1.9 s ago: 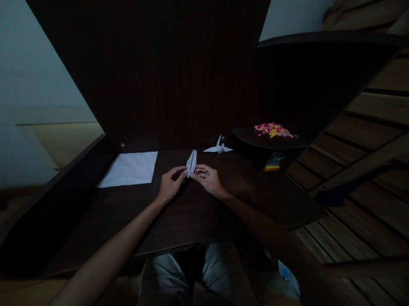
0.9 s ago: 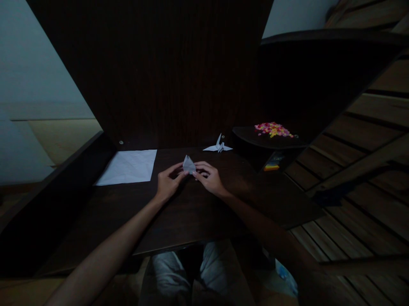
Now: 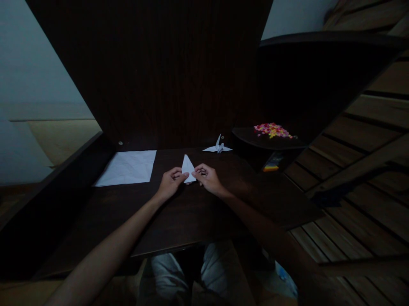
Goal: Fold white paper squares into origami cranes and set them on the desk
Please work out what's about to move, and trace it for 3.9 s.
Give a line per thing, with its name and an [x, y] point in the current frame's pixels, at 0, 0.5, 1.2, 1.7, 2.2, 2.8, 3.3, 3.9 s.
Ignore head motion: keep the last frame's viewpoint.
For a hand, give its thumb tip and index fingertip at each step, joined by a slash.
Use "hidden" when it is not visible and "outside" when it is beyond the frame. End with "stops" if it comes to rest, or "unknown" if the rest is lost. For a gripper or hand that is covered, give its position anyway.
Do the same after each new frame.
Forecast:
left hand: [190, 175]/[187, 174] [188, 174]/[182, 161] [186, 176]/[182, 171] [182, 172]/[185, 174] [189, 175]/[184, 170] [186, 170]/[187, 169] [189, 175]/[184, 164] [187, 172]/[183, 162]
right hand: [192, 174]/[195, 173] [191, 175]/[192, 165] [192, 174]/[192, 171] [194, 171]/[191, 174] [192, 174]/[199, 170] [191, 175]/[190, 174] [192, 175]/[194, 161] [192, 174]/[192, 160]

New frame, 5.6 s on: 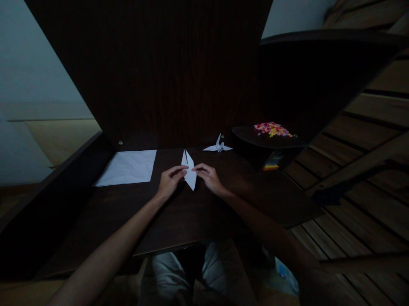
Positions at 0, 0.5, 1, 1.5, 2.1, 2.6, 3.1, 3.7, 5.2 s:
white origami crane: [189, 170] [190, 171] [190, 171] [190, 172] [189, 178] [185, 172] [191, 169] [189, 173] [190, 177]
left hand: [187, 172]/[187, 169] [189, 173]/[181, 159] [191, 173]/[188, 176] [191, 174]/[188, 175] [191, 179]/[193, 177] [186, 173]/[185, 176] [192, 179]/[193, 165] [193, 177]/[191, 174] [194, 180]/[192, 179]

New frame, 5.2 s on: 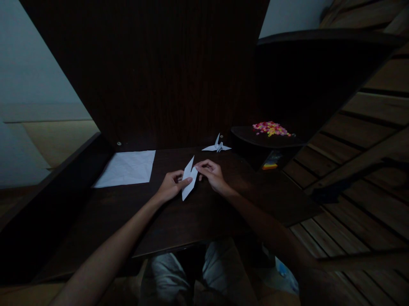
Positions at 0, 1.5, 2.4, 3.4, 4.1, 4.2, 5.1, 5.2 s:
left hand: [193, 180]/[191, 179] [187, 171]/[188, 173] [186, 171]/[186, 169] [192, 179]/[187, 178] [192, 180]/[190, 182] stops
right hand: [197, 168]/[199, 167] [194, 172]/[193, 171] [200, 163]/[198, 165] [192, 173]/[195, 174] [194, 171]/[197, 174] [194, 170]/[196, 174] [196, 168]/[199, 171] [196, 168]/[198, 171]

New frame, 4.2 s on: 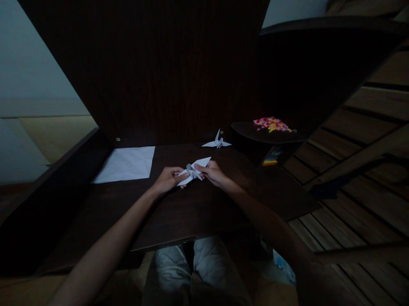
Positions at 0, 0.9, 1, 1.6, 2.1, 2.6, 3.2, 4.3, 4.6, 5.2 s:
left hand: [191, 176]/[190, 178] [192, 176]/[189, 179] [192, 176]/[189, 179] [189, 173]/[188, 162] [189, 172]/[189, 171] [189, 170]/[187, 169] [191, 176]/[188, 166] [191, 177]/[184, 165] [190, 177]/[181, 170] [191, 177]/[184, 174]

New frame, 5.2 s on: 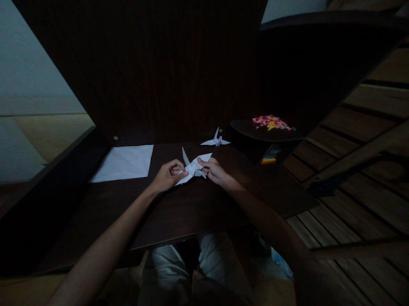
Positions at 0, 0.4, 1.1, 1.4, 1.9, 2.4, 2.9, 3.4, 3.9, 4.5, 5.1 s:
white origami crane: [193, 169] [193, 171] [192, 171] [192, 171] [192, 170] [192, 170] [193, 170] [191, 172] [185, 164] [184, 163] [196, 142]
left hand: [190, 175]/[183, 172] [188, 177]/[177, 174] [188, 177]/[179, 173] [189, 173]/[183, 170] [187, 173]/[183, 164] [188, 174]/[187, 161] [188, 175]/[189, 162] [189, 177]/[190, 167] [184, 168]/[182, 161] [178, 161]/[176, 160] [166, 163]/[166, 158]
right hand: [197, 160]/[200, 164] [195, 163]/[199, 166] [195, 163]/[197, 166] [194, 163]/[195, 165] [194, 163]/[196, 164] [195, 163]/[197, 164] [196, 163]/[198, 164] [194, 165]/[196, 167] [201, 155]/[197, 164] [189, 162]/[189, 165] [198, 143]/[197, 147]

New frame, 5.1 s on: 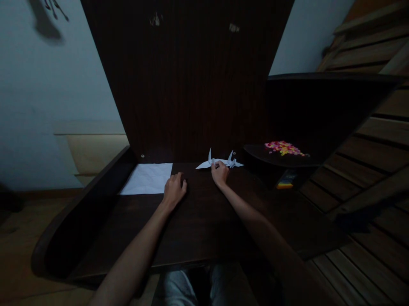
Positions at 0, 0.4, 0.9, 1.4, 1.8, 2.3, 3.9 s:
left hand: [185, 181]/[184, 176] [179, 181]/[179, 177] [174, 179]/[170, 175] [170, 181]/[167, 179] [168, 180]/[166, 179] [168, 180]/[166, 179] [170, 175]/[168, 176]
right hand: [214, 163]/[213, 167] [212, 164]/[211, 166] [211, 168]/[214, 167] [213, 172]/[214, 174] [213, 170]/[215, 171] [213, 169]/[215, 170] [210, 177]/[213, 185]

